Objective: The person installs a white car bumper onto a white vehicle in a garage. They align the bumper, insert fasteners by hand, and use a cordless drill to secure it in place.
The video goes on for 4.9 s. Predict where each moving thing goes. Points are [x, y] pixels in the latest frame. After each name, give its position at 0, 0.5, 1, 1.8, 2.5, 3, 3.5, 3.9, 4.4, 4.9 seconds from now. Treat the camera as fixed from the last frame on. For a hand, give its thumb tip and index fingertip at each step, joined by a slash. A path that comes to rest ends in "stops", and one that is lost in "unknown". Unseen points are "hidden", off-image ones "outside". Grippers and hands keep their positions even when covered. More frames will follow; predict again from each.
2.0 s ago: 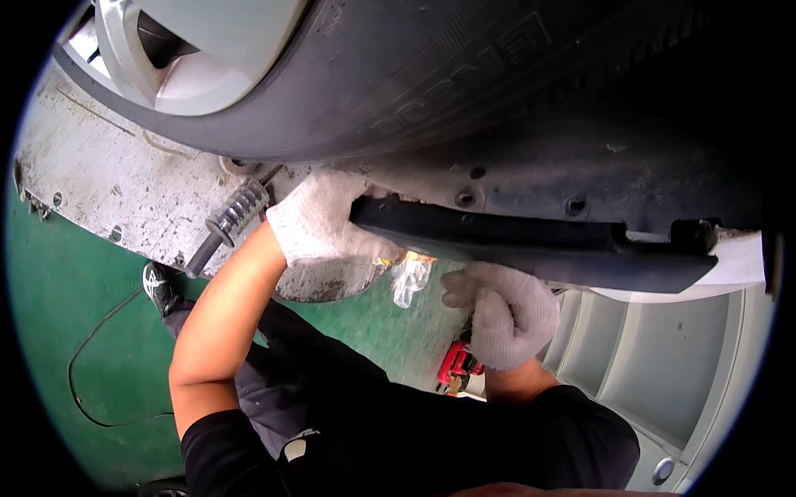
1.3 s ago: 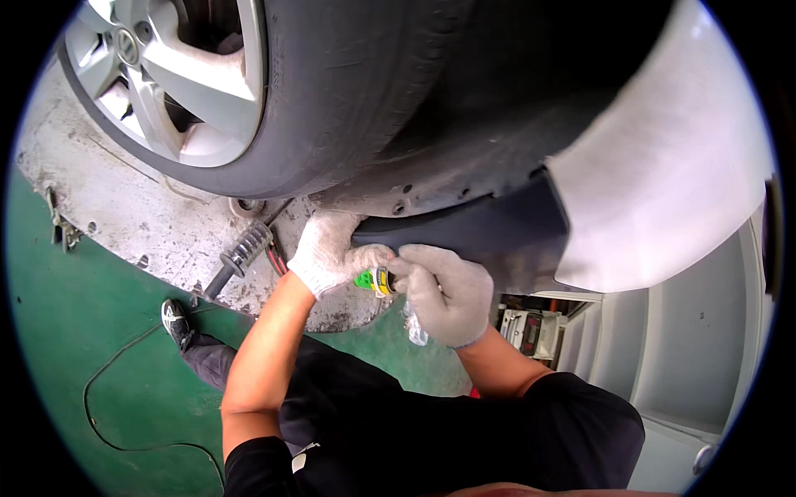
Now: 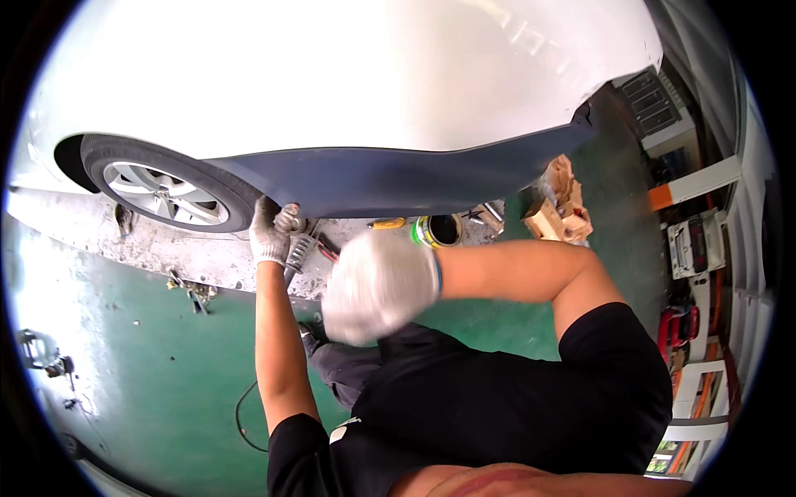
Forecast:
dark blue-grey car bumper: [404, 180] [502, 162] [505, 161] [534, 158] [528, 162] [488, 168] [471, 177] [437, 184] [432, 182] [442, 179]
left hand: [291, 204]/[277, 187] [336, 156]/[226, 160] [342, 153]/[246, 149] [359, 156]/[349, 173] [354, 151]/[336, 168] [341, 155]/[308, 188] [353, 157]/[326, 192] [294, 156]/[292, 183] [279, 158]/[234, 150] [268, 154]/[225, 142]
right hand: [341, 320]/[362, 308] [363, 227]/[380, 212] [382, 230]/[394, 214] [397, 207]/[417, 203] [379, 220]/[399, 214] [350, 219]/[368, 212] [355, 212]/[374, 210] [371, 187]/[375, 190] [369, 163]/[369, 178] [372, 157]/[366, 169]

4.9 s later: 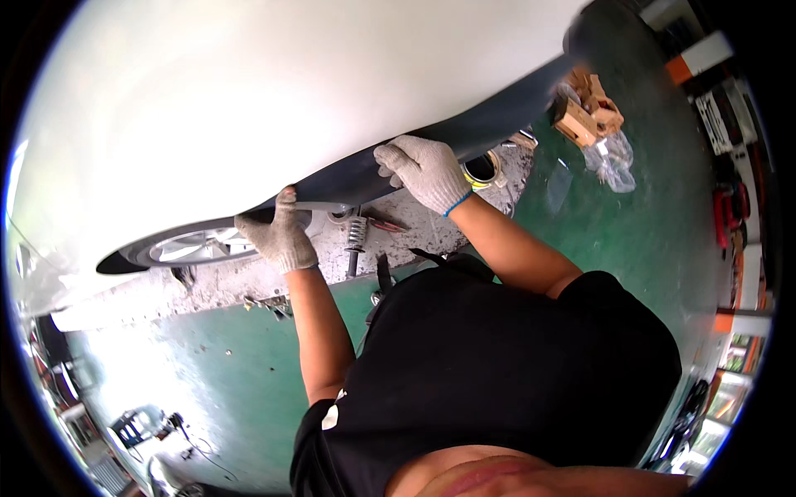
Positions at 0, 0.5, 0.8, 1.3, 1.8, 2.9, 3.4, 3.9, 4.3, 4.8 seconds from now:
dark blue-grey car bumper: [454, 137] [466, 120] [418, 146] stops
teal-handled screwdriver: hidden hidden hidden hidden hidden hidden [526, 116] [539, 156] [534, 181] hidden
black rubber pad: hidden hidden hidden hidden hidden hidden hidden [466, 177] [500, 220] [489, 242]
left hand: [288, 186]/[244, 190] [267, 204]/[249, 220] [363, 320]/[350, 337] [401, 313]/[403, 321] unknown
right hand: [381, 147]/[381, 157] [396, 157]/[399, 173] [490, 233]/[488, 234] [549, 231]/[549, 234] [548, 235]/[546, 243] [501, 129]/[508, 128] [524, 121]/[524, 115] [536, 160]/[534, 154] [524, 175]/[514, 169] [468, 178]/[469, 176]

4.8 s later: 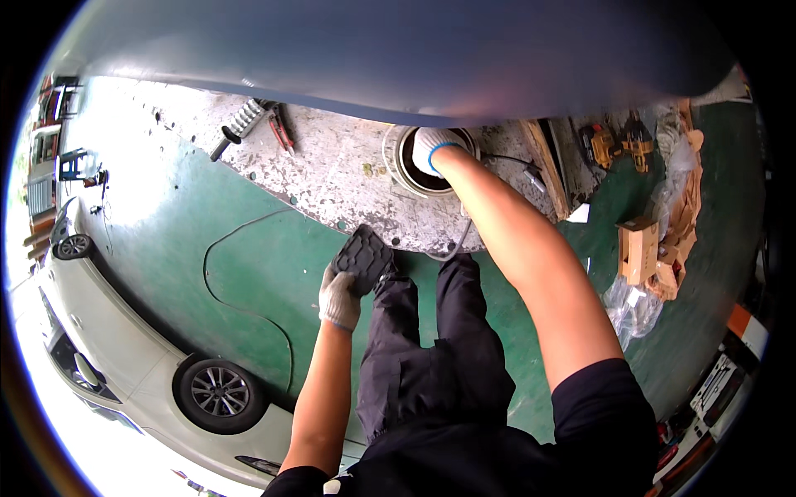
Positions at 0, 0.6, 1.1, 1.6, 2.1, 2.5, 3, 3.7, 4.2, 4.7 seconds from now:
teal-handled screwdriver: hidden hidden hidden hidden [75, 207] [74, 147] [66, 126] [116, 103] [174, 87] [173, 82]
black rubber pad: [364, 258] [357, 204] [358, 198] stops
small dark screw: hidden hidden hidden hidden [75, 233] [69, 151] [76, 105] hidden hidden hidden
left hand: [352, 276]/[351, 251] [365, 233]/[341, 228] [298, 310]/[312, 311] [174, 286]/[179, 281] [74, 236]/[73, 227] [68, 157]/[69, 148] [76, 109]/[76, 101] [74, 89]/[82, 78] [68, 73]/[72, 57] unknown
right hand: [431, 162]/[441, 163] [435, 166]/[444, 167] [340, 275]/[353, 264] [128, 270]/[121, 244] [69, 185]/[66, 172] [77, 134]/[77, 125] [62, 136]/[63, 122] [156, 155]/[162, 125] [57, 73]/[80, 53] [61, 79]/[82, 52]

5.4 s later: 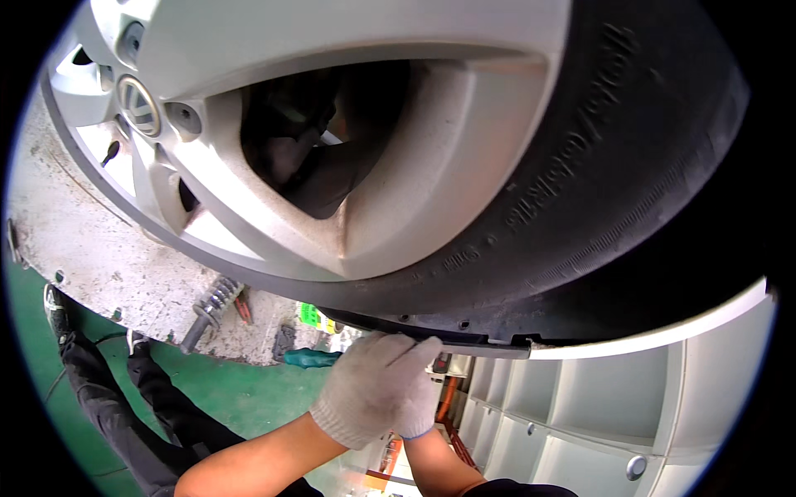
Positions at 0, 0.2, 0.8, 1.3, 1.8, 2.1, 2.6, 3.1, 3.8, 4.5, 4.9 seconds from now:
dark blue-grey car bumper: [460, 347] [438, 345] [438, 345] [441, 339] [445, 336] [441, 336] [454, 339] [459, 333] [494, 347] [523, 352] [525, 354]
teal-handled screwdriver: [316, 358] [294, 356] [351, 358] [389, 385] [374, 385] [370, 386] [390, 384] [391, 379] [331, 325] [374, 339] [382, 342]
small dark screw: hidden hidden [442, 374] [468, 403] [445, 400] [443, 399] [427, 389] [418, 382] hidden hidden hidden
left hand: [411, 382]/[436, 345] [384, 390]/[418, 352] [350, 375]/[349, 344] [374, 334]/[367, 315] [384, 325]/[376, 314] [378, 312]/[377, 301] [416, 327]/[413, 314] [435, 311]/[431, 294] [472, 356]/[469, 311] [464, 366]/[465, 338] [465, 353]/[467, 340]
right hand: [377, 376]/[383, 358] [318, 382]/[321, 358] [311, 370]/[313, 341] [365, 390]/[373, 367] [355, 391]/[358, 370] [350, 392]/[351, 371] [351, 384]/[351, 365] [343, 377]/[342, 357] [353, 323]/[331, 309] [346, 317]/[336, 303] [341, 319]/[334, 306]

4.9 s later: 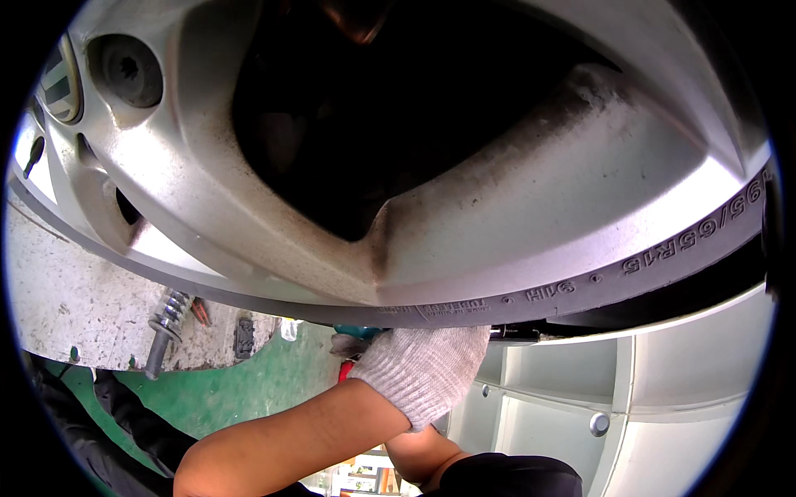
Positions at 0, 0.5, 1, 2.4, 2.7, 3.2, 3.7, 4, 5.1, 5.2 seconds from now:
dark blue-grey car bumper: [512, 334] [521, 334] [522, 334] [525, 331] [532, 329] [509, 335] [489, 342] [471, 340] [437, 327] [436, 327]
teal-handled screwdriver: [358, 332] [370, 333] [375, 333] [385, 333] [388, 331] [373, 322] hidden hidden hidden hidden
left hand: [465, 345]/[462, 330] [473, 344]/[468, 332] [476, 344]/[470, 332] [483, 338]/[479, 323] [482, 349]/[493, 326] [490, 345]/[504, 319] [465, 332]/[466, 303] [454, 331]/[460, 286] [437, 338]/[432, 298] [440, 336]/[433, 298]
right hand: [312, 313]/[301, 298] [341, 314]/[333, 299] [361, 317]/[356, 300] [380, 372]/[384, 357] [383, 362]/[388, 346] [374, 330]/[380, 308] [329, 317]/[344, 284] [345, 329]/[342, 288] [330, 331]/[317, 312] [321, 326]/[308, 310]

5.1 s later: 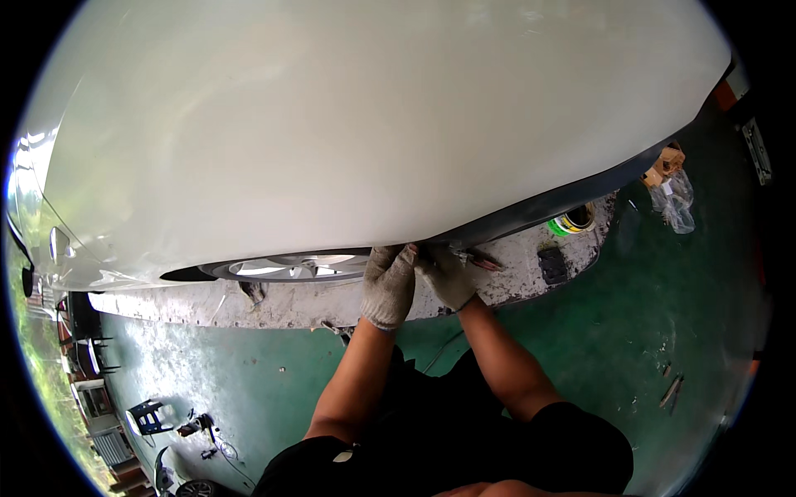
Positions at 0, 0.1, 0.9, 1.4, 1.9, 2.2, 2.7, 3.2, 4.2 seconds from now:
right hand: [417, 260]/[414, 253] [414, 259]/[413, 253] [410, 260]/[410, 249] [401, 263]/[399, 250] [407, 259]/[407, 253] [399, 259]/[398, 247] [403, 255]/[405, 241] [398, 253]/[396, 240] [431, 241]/[418, 233]

